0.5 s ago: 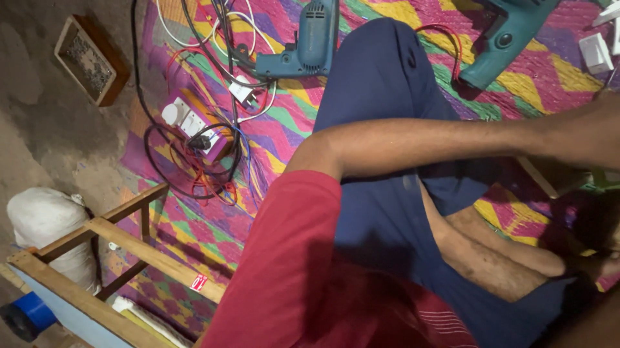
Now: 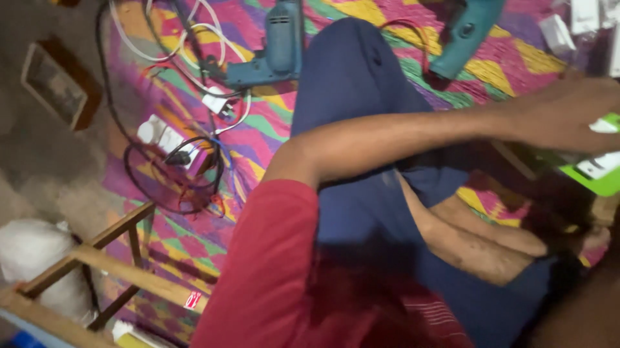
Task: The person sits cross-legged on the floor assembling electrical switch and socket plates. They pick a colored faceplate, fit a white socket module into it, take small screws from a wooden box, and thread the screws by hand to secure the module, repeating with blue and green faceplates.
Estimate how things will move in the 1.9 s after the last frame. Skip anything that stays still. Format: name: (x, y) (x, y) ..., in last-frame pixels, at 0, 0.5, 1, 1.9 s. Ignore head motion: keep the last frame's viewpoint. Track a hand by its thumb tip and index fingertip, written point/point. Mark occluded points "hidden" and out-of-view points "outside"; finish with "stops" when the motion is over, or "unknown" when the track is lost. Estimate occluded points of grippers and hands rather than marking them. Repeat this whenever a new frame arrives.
green faceplate with white socket module: (596, 157) (617, 152) (573, 97) (600, 66)
left hand: outside (573, 193)/outside (592, 121)/(594, 110) (604, 83)/outside
right hand: (605, 140)/(616, 137) outside unknown

